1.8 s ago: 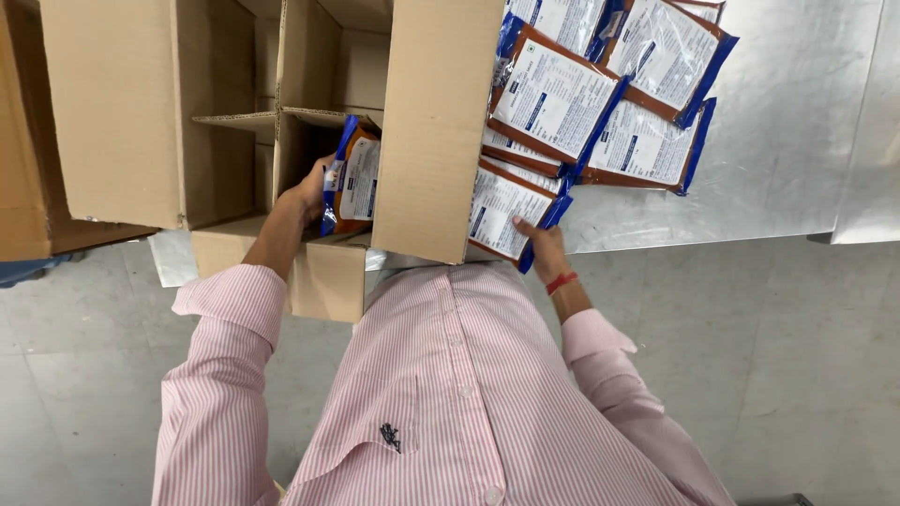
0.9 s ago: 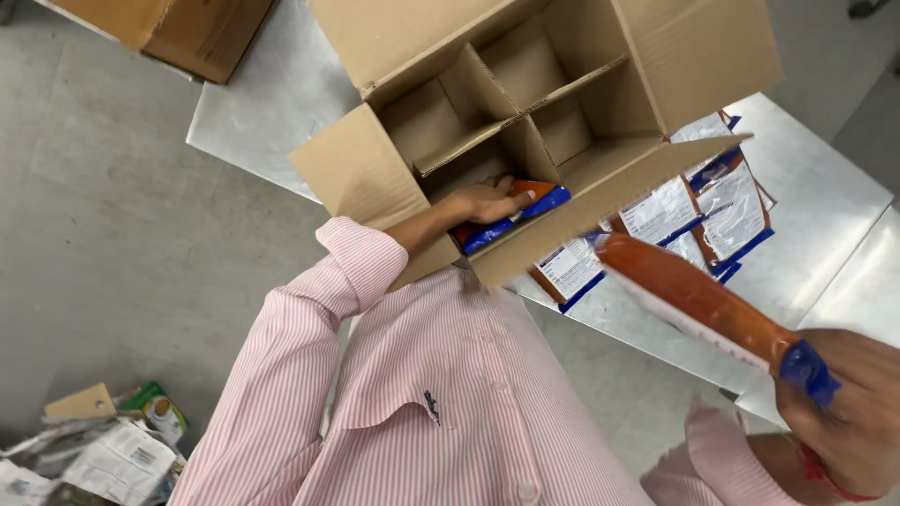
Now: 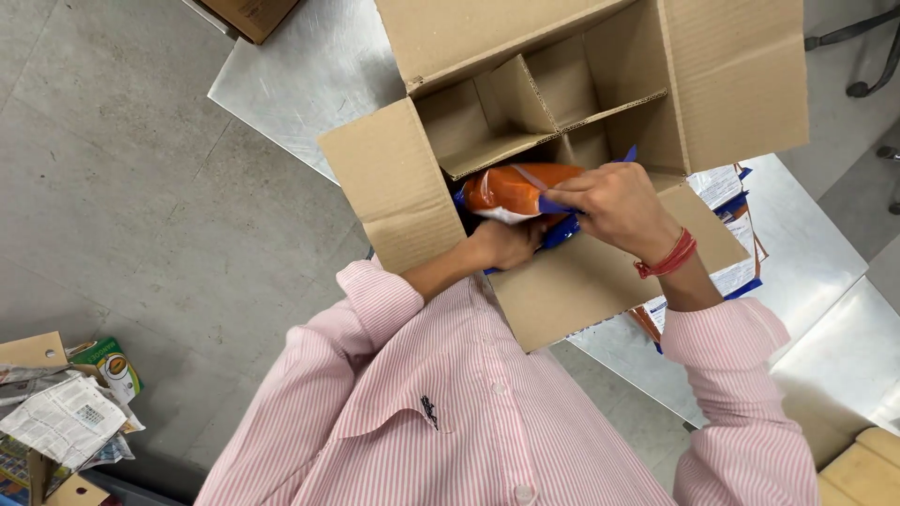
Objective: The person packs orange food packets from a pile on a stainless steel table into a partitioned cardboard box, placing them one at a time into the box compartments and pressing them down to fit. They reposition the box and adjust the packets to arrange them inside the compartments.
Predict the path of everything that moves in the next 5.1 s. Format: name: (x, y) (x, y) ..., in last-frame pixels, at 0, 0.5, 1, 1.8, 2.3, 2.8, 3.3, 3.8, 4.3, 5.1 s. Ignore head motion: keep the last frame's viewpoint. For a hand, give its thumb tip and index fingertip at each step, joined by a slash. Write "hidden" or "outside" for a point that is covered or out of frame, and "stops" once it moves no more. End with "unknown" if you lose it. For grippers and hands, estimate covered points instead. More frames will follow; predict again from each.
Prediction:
partitioned cardboard box: (557, 135) (557, 135) (553, 117) (575, 121) (570, 106) (570, 106) (570, 106) (570, 106) (566, 98) (564, 108)
orange and blue food packet: (554, 232) (497, 239) (497, 239) (548, 219) (536, 217) (556, 223) (539, 217) (521, 211) stops
orange and blue food packet: (527, 193) (538, 182) (517, 188) (519, 202) (512, 206) (535, 209) (521, 203) (505, 197) stops
orange and blue food packet: hidden hidden hidden hidden (595, 320) (743, 329) (522, 154) (503, 158) (494, 166) (494, 166)
left hand: (543, 236)/(545, 231) (534, 176)/(513, 166) (524, 141)/(516, 161) (549, 150)/(535, 175) (536, 168)/(506, 152) (553, 178)/(524, 153) (557, 219)/(540, 203) (510, 99)/(507, 105) (521, 105)/(503, 111) (526, 114)/(512, 127)
right hand: (574, 216)/(548, 198) (533, 219)/(521, 215) (589, 214)/(580, 205) (591, 269)/(584, 265) (610, 306)/(609, 326) (798, 364)/(792, 304) (540, 173)/(509, 161) (519, 176)/(493, 159) (633, 170)/(638, 159) (738, 219)/(723, 217)

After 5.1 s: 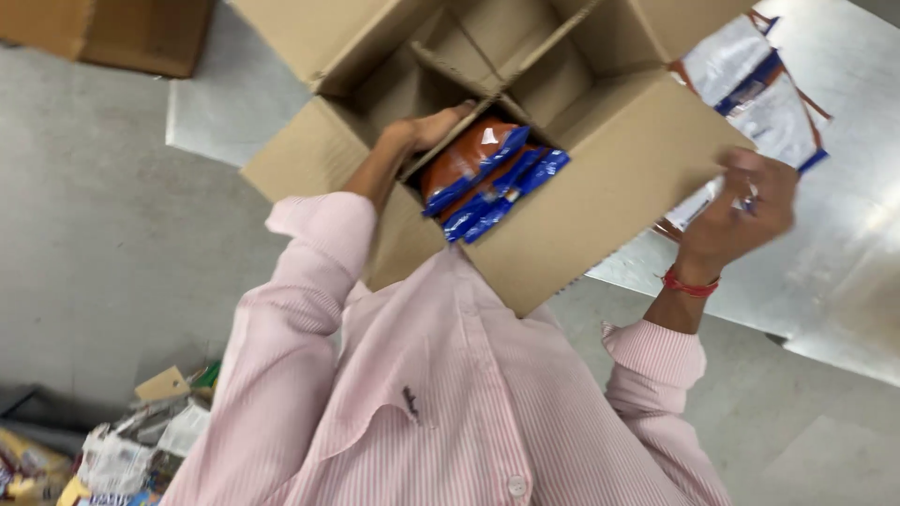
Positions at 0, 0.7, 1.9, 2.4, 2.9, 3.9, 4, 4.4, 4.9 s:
partitioned cardboard box: (499, 96) (501, 93) (491, 100) (488, 101) (518, 94) (483, 83) stops
orange and blue food packet: hidden hidden (617, 245) (725, 297) (558, 251) (412, 128) (430, 126) stops
left hand: (474, 105)/(474, 116) (475, 99)/(450, 91) (471, 106)/(447, 95) (462, 111)/(443, 109) (487, 111)/(478, 110) (403, 65)/(407, 81) (431, 68)/(427, 79) (430, 54)/(440, 86) (448, 59)/(440, 90)
right hand: (745, 170)/(726, 171) (700, 154)/(687, 156) (612, 242)/(611, 229) (764, 330)/(772, 332) (652, 271)/(555, 209) (424, 153)/(407, 156) (427, 157)/(417, 154) (482, 110)/(475, 113) (671, 208)/(669, 205)

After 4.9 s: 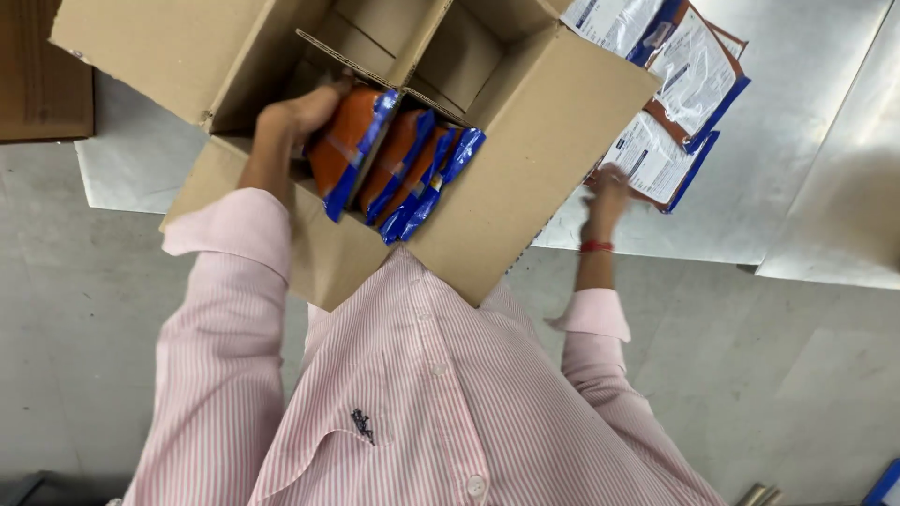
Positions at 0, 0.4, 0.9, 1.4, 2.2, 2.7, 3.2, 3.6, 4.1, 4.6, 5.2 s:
orange and blue food packet: (350, 145) (344, 146) (343, 149) (378, 156) (356, 153) (343, 151) (336, 138) (312, 160) (316, 166) (297, 150) (347, 152)
orange and blue food packet: hidden hidden (587, 193) (627, 67) (262, 113) (271, 112) (289, 114) (277, 120) (284, 135) (272, 128) (309, 136)
left hand: (349, 73)/(353, 104) (351, 75)/(347, 95) (338, 95)/(340, 103) (358, 105)/(368, 116) (329, 173)/(342, 174) (279, 43)/(287, 53) (271, 66)/(291, 82) (274, 48)/(282, 61) (291, 61)/(298, 62) (287, 64)/(299, 76) (300, 80)/(318, 84)
right hand: (606, 168)/(604, 165) (557, 163)/(540, 155) (590, 185)/(620, 167) (722, 131)/(726, 109) (300, 135)/(281, 143) (269, 125)/(257, 107) (404, 68)/(395, 41) (324, 150)/(313, 133) (300, 138)/(300, 130) (288, 121)/(282, 125) (367, 17)/(361, 30)

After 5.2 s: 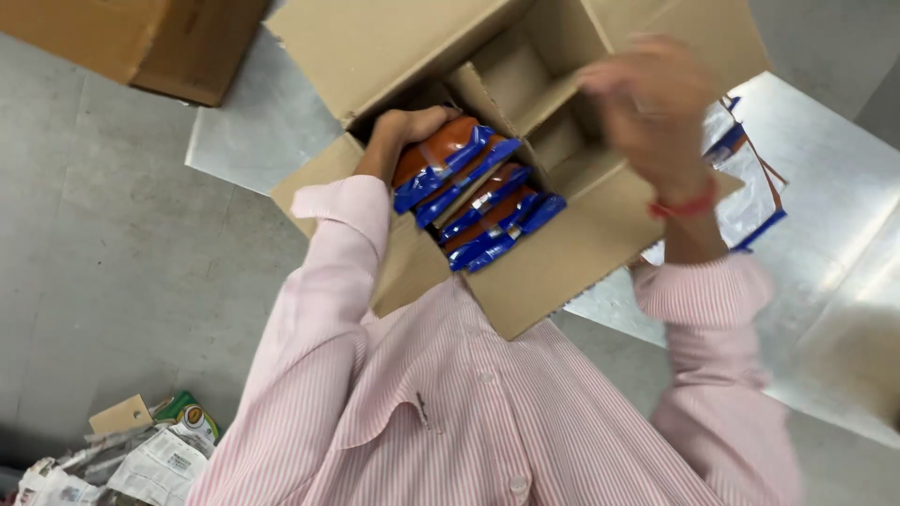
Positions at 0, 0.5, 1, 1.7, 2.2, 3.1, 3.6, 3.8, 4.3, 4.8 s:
orange and blue food packet: (465, 180) (469, 164) (442, 157) (438, 140) (450, 151) (487, 154) (461, 164) (460, 190) (446, 142) (450, 136)
orange and blue food packet: (439, 157) (440, 145) (413, 140) (413, 121) (427, 132) (473, 144) hidden hidden hidden hidden
orange and blue food packet: (692, 258) (692, 258) (726, 247) (680, 250) (708, 278) (358, 97) (301, 89) (324, 115) (333, 89) (339, 90)
left hand: (455, 111)/(460, 118) (471, 101)/(468, 116) (444, 90)/(433, 102) (437, 72)/(431, 92) (441, 90)/(443, 120) (468, 111)/(470, 110) (454, 121)/(453, 116) (453, 145)/(454, 136) (462, 148)/(418, 116) (423, 141)/(422, 127)
right hand: (616, 83)/(606, 90) (682, 281)/(668, 283) (715, 261)/(725, 292) (677, 258)/(686, 246) (738, 273)/(740, 281) (459, 103)/(442, 97) (386, 109)/(354, 96) (407, 133)/(376, 129) (413, 102)/(378, 109) (410, 84)/(372, 90)

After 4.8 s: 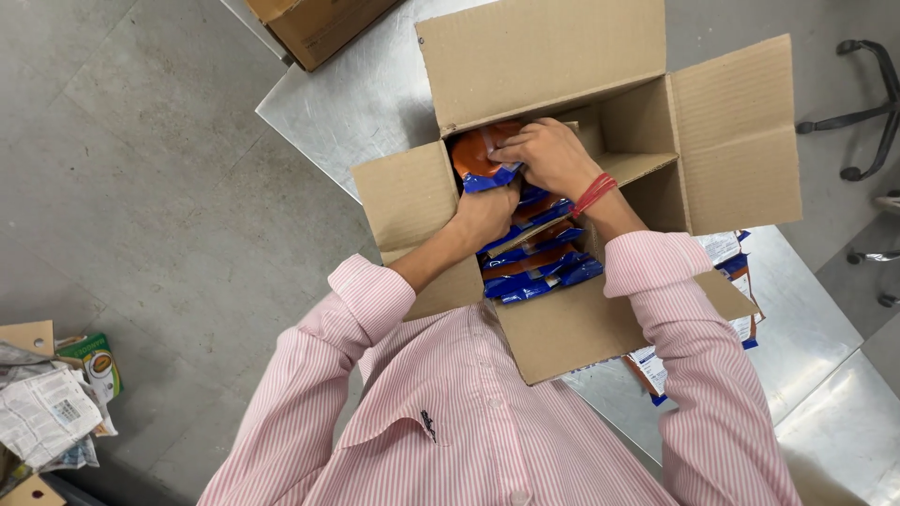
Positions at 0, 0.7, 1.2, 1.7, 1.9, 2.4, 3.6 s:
orange and blue food packet: (534, 218) (527, 214) (507, 220) (512, 205) (505, 205) (519, 199) (530, 187)
orange and blue food packet: hidden (515, 180) (524, 171) (531, 155) (531, 154) (542, 147) (507, 166)
orange and blue food packet: (488, 155) (510, 140) (517, 140) (527, 124) (531, 122) (541, 132) (507, 142)
left hand: (506, 211)/(509, 198) (506, 171)/(515, 154) (514, 176)/(509, 161) (514, 144)/(515, 141) (515, 142)/(514, 140) (551, 165)/(537, 141) (532, 201)/(533, 130)
right hand: (526, 165)/(491, 154) (519, 153)/(513, 148) (538, 226)/(530, 208) (551, 209)/(529, 196) (547, 198)/(531, 192) (550, 183)/(551, 172) (539, 208)/(532, 191)

